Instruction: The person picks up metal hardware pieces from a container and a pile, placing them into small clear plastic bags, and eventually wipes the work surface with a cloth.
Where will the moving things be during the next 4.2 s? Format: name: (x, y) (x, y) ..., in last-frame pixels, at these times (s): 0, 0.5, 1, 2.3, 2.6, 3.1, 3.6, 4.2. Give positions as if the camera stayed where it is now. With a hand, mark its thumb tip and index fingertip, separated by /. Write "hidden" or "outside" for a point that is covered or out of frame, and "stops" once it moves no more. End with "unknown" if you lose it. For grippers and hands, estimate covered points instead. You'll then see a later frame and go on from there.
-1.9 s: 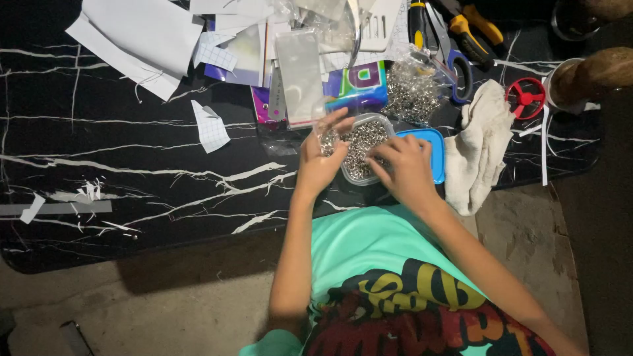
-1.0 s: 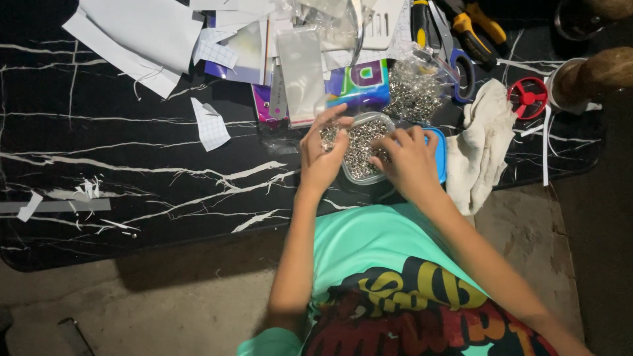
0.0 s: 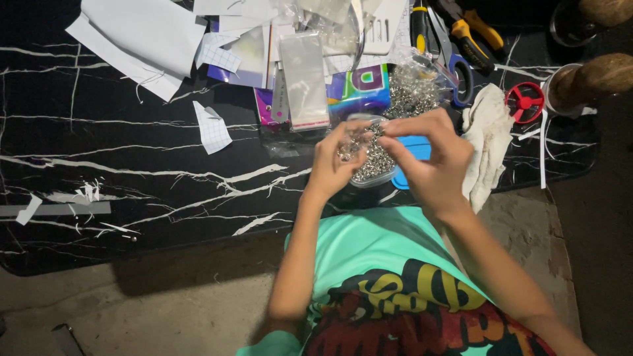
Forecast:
small clear plastic bag of metal pieces: (351, 144) (336, 139) (340, 142) (346, 144) (349, 144) (342, 142) stops
left hand: (362, 151)/(367, 123) (350, 142)/(350, 118) (354, 147)/(354, 121) (361, 149)/(362, 124) (366, 150)/(361, 125) (358, 148)/(360, 125) stops
right hand: (380, 142)/(391, 130) (374, 172)/(375, 161) (375, 166)/(379, 157) (399, 139)/(410, 125) (370, 151)/(378, 121) (384, 168)/(384, 154) (387, 170)/(384, 159) (377, 171)/(379, 159)

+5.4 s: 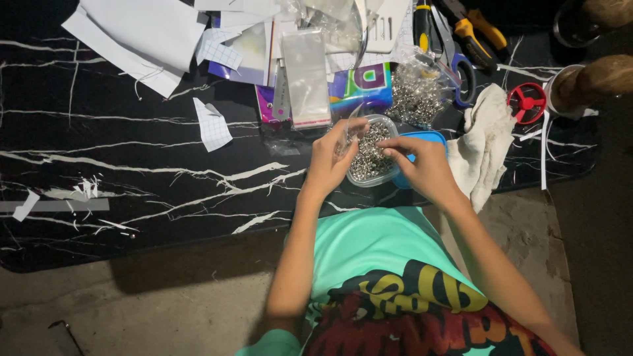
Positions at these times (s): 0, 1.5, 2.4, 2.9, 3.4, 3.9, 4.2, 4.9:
small clear plastic bag of metal pieces: (346, 141) (345, 144) (346, 134) (353, 130) (361, 144) (353, 147) (327, 124) (333, 152)
left hand: (356, 141)/(362, 119) (362, 144)/(362, 123) (358, 154)/(351, 121) (361, 148)/(350, 122) (354, 150)/(355, 125) (345, 146)/(340, 130) (333, 141)/(328, 119) (321, 130)/(333, 136)
right hand: (385, 153)/(381, 144) (378, 154)/(381, 147) (373, 170)/(374, 165) (404, 128)/(402, 125) (390, 134)/(392, 123) (388, 138)/(387, 126) (376, 164)/(374, 155) (377, 154)/(377, 149)

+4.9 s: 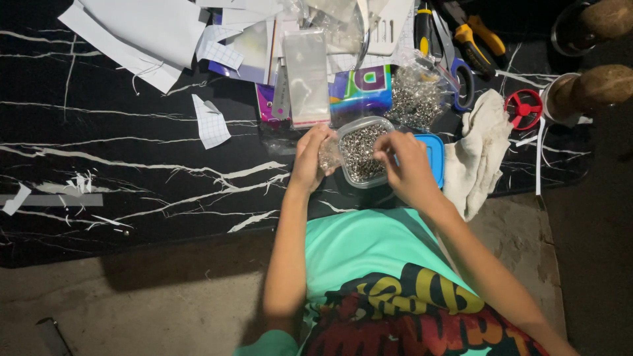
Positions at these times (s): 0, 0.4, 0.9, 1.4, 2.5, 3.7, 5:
small clear plastic bag of metal pieces: (332, 152) (348, 152) (347, 153) (343, 153) (347, 151) stops
left hand: (322, 130)/(333, 137) (332, 128)/(340, 139) (334, 127)/(342, 139) (327, 127)/(338, 137) (332, 128)/(341, 136) (335, 128)/(345, 136) (339, 128)/(351, 142)
right hand: (377, 155)/(377, 150) (373, 148)/(374, 138) (374, 149)/(371, 126) (373, 176)/(372, 157) (363, 168)/(356, 148) (404, 142)/(392, 148) (374, 138)/(358, 140)

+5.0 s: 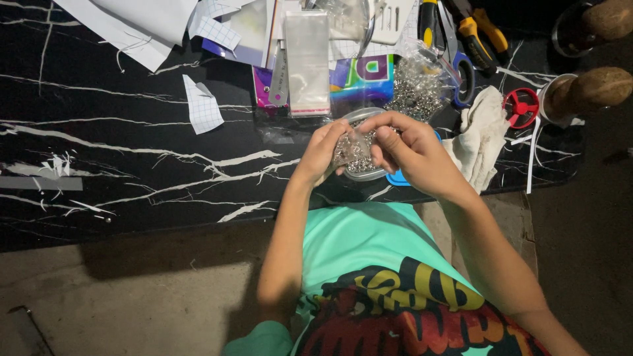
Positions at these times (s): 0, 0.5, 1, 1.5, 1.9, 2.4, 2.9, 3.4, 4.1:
right hand: (380, 131)/(363, 133) (400, 135)/(378, 131) (414, 129)/(396, 115) (390, 150)/(380, 133) (389, 141)/(377, 136) (402, 133)/(390, 133) (381, 147)/(365, 136) (385, 142)/(370, 134) (388, 141)/(364, 130)

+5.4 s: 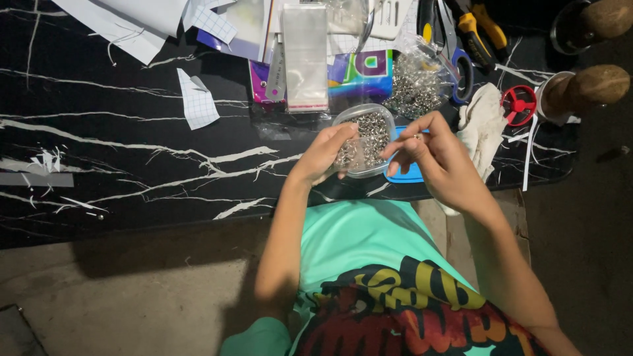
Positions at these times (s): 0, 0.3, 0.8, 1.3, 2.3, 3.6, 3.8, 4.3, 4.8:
small clear plastic bag of metal pieces: (353, 153) (356, 152) (357, 154) (354, 157) (357, 155) (359, 136) (351, 124) (358, 118) (396, 98)
filled clear plastic bag of metal pieces: (417, 87) (417, 87) (417, 87) (417, 87) (417, 87) (417, 87) (417, 87) (434, 92) (445, 102)
left hand: (353, 126)/(358, 142) (351, 124)/(358, 139) (353, 126)/(363, 139) (357, 131)/(366, 144) (356, 130)/(365, 145) (337, 119)/(343, 108) (342, 114)/(335, 91) (358, 116)/(359, 108) (380, 105)/(382, 87)
right hand: (409, 139)/(406, 137) (405, 129)/(385, 134) (386, 155)/(373, 150) (393, 179)/(364, 148) (387, 160)/(378, 145) (404, 122)/(399, 116) (411, 118)/(388, 107) (433, 110)/(465, 98) (441, 122)/(453, 107)

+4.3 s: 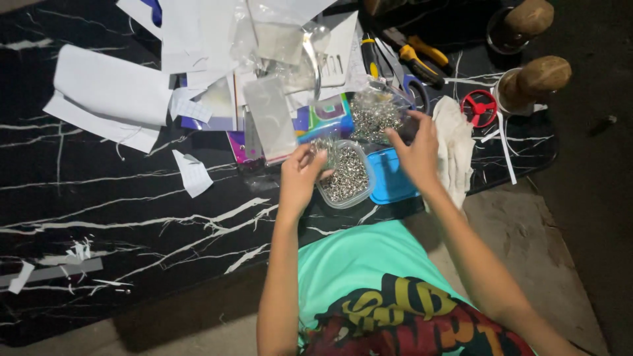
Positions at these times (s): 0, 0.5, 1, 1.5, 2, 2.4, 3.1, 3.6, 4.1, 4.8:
small clear plastic bag of metal pieces: (324, 155) (350, 130) (341, 136) (343, 138) (334, 139) (336, 139) (338, 149) (341, 149) (339, 151) (353, 134)
filled clear plastic bag of metal pieces: (381, 117) (393, 122) (375, 123) (374, 125) (377, 121) (380, 121) (372, 107) stops
left hand: (322, 154)/(323, 146) (337, 140)/(337, 124) (338, 149)/(336, 126) (337, 147)/(339, 126) (336, 150)/(331, 132) (336, 150)/(334, 132) (342, 160)/(339, 143) (328, 139)/(338, 138) (327, 143)/(333, 145) (351, 141)/(343, 129)
right hand: (389, 130)/(412, 112) (398, 139)/(405, 123) (387, 143)/(386, 124) (387, 143)/(386, 124) (390, 141)/(391, 127) (396, 139)/(407, 120) (351, 161)/(335, 120) (353, 132)/(346, 131) (343, 167)/(336, 132) (368, 143)/(366, 120)

